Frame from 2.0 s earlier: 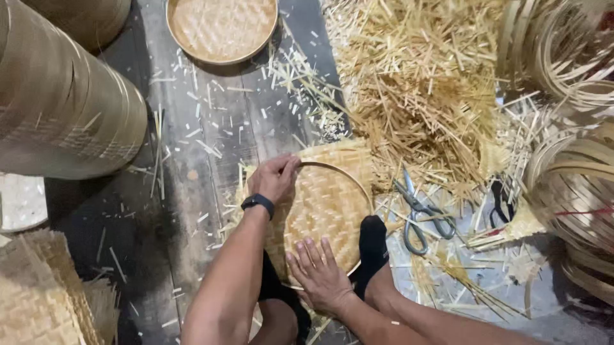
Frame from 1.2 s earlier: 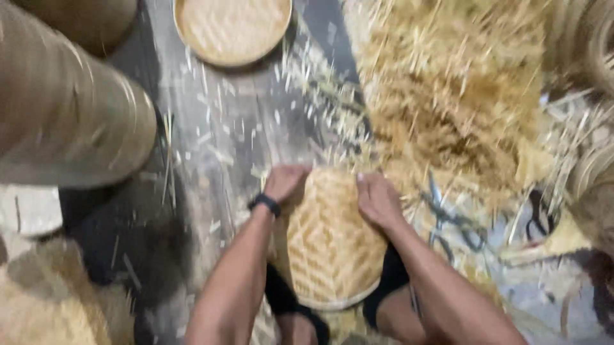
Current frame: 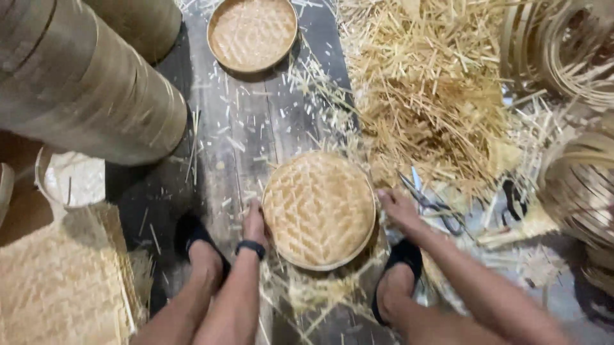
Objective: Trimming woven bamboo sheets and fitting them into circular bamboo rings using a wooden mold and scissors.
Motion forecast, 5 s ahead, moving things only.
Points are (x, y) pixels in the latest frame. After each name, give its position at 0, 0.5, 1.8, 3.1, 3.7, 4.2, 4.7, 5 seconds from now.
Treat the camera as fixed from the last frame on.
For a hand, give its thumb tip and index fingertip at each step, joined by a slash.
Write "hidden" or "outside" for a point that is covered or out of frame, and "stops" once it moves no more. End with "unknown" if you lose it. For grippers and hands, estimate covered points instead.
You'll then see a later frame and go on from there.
round woven bamboo tray: (319, 210) (328, 202) (328, 206) (329, 217) (329, 218) (330, 228) (335, 217) (332, 214)
round wooden mold: hidden (328, 200) (328, 206) (329, 217) (329, 217) (330, 228) (335, 217) (332, 215)
large metal scissors: (430, 205) (430, 205) (387, 193) (381, 188) (388, 185) (378, 188) (382, 188) (386, 191)
left hand: (256, 200)/(268, 208) (245, 189)/(277, 188) (354, 224)/(344, 185) (367, 233)/(333, 201) (354, 251)/(339, 210) (328, 253)/(342, 226) (368, 229)/(339, 190) (358, 239)/(344, 192)
right hand: (380, 191)/(380, 196) (396, 173)/(380, 180) (391, 205)/(406, 186) (397, 202)/(406, 190) (393, 196)/(403, 184) (395, 197)/(403, 189) (383, 202)/(402, 188) (396, 201)/(406, 195)

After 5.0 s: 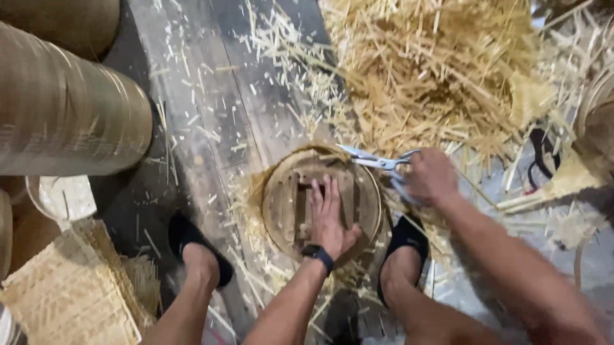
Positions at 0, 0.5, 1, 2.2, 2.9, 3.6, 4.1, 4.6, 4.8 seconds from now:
round woven bamboo tray: (321, 203) (324, 207) (319, 206) (321, 209) (321, 213) (330, 221) (327, 213) (329, 195) (332, 197)
round wooden mold: (321, 204) (324, 207) (319, 207) (321, 209) (321, 213) (332, 222) (330, 215) (329, 196) (332, 197)
large metal scissors: (386, 165) (375, 163) (382, 159) (368, 155) (385, 166) (458, 154) stops
left hand: (355, 226)/(332, 177) (347, 242)/(346, 191) (329, 247)/(351, 209) (325, 239)/(337, 207) (309, 248)/(332, 229) (351, 152)/(347, 152) (348, 153)/(336, 147) (272, 198)/(272, 200) (305, 249)/(303, 245)
right hand: (399, 174)/(412, 164) (394, 172)/(405, 153) (406, 162)/(417, 164) (388, 161)/(399, 152) (405, 170)/(411, 161) (384, 212)/(392, 207) (381, 202)/(389, 201) (384, 197)/(385, 191) (383, 225)/(385, 225)

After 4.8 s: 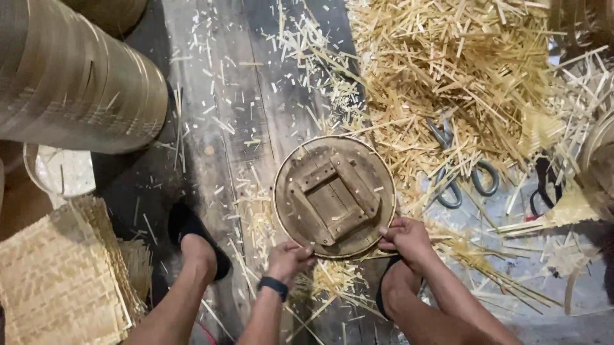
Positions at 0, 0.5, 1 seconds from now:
round woven bamboo tray: (335, 196) (333, 194) (271, 191)
round wooden mold: (335, 197) (333, 195) (396, 187)
left hand: (302, 246)/(301, 242) (306, 242)/(293, 235) (237, 226)/(241, 219)
right hand: (383, 229)/(384, 229) (359, 210)/(369, 184) (438, 193)/(414, 183)

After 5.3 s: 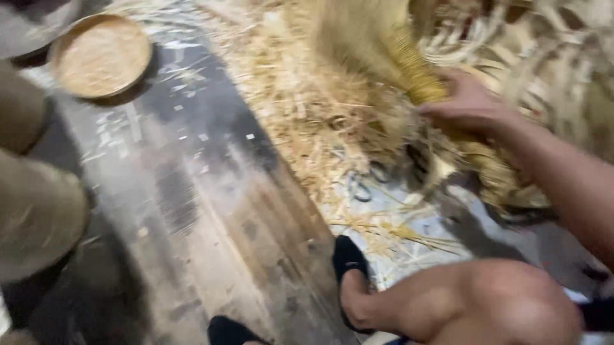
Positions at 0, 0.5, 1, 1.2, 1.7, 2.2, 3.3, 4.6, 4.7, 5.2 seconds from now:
round wooden mold: hidden hidden (244, 203) (252, 229) (255, 218) stops
square woven bamboo sheet: hidden hidden hidden hidden outside outside outside (257, 207) (266, 212) (257, 214)

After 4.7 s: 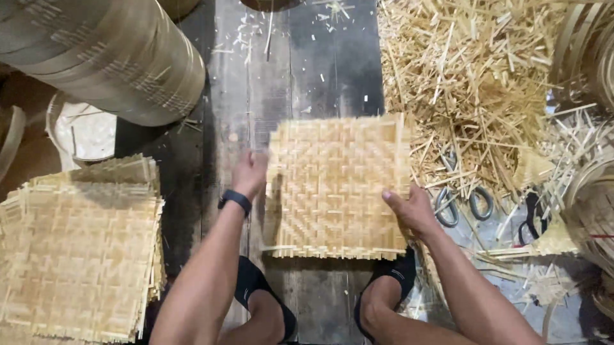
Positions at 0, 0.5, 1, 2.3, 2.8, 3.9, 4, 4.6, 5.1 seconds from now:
square woven bamboo sheet: (338, 187) (328, 185) (348, 173) (340, 189) stops
thin bamboo ring: hidden hidden hidden outside (452, 208) (402, 196) (397, 214) (402, 274) (376, 193)
left hand: (261, 151)/(263, 166) (275, 190)/(265, 190) (318, 214)/(317, 211) (282, 159)/(262, 144) (334, 191)/(375, 188) (277, 175)/(299, 186) (281, 171)/(303, 182) (332, 167)/(325, 195) (278, 170)/(293, 183)
right hand: (385, 193)/(395, 191) (338, 201)/(352, 177) (333, 216)/(335, 192) outside (595, 276)/outside (556, 166)/(507, 178) (539, 173)/(499, 190) (471, 182)/(456, 207) (489, 180)/(467, 169)

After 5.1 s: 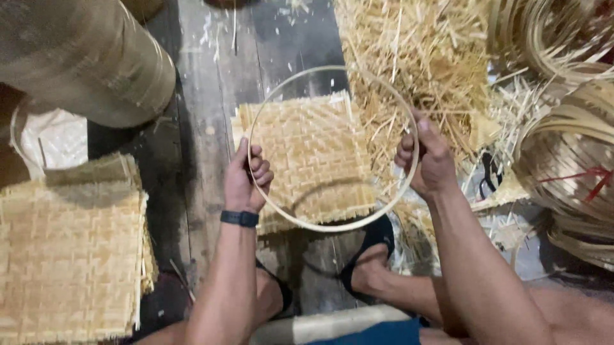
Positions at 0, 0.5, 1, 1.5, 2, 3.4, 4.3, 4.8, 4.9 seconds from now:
thin bamboo ring: (333, 149) (306, 155) (303, 166) (306, 166) (305, 161) (310, 170) (294, 162) stops
left hand: (241, 140)/(257, 151) (241, 160)/(239, 158) (249, 178)/(243, 173) (251, 180)/(245, 177) (252, 179)/(247, 175) (295, 112)/(289, 124) (230, 151)/(224, 154) (229, 153)/(251, 159) (233, 152)/(252, 156)
right hand: (423, 122)/(406, 118) (362, 145)/(362, 127) (355, 150)/(358, 144) (358, 153)/(363, 150) (359, 153)/(362, 152) (316, 98)/(320, 109) (402, 95)/(410, 113) (352, 142)/(343, 148) (354, 141)/(341, 151)

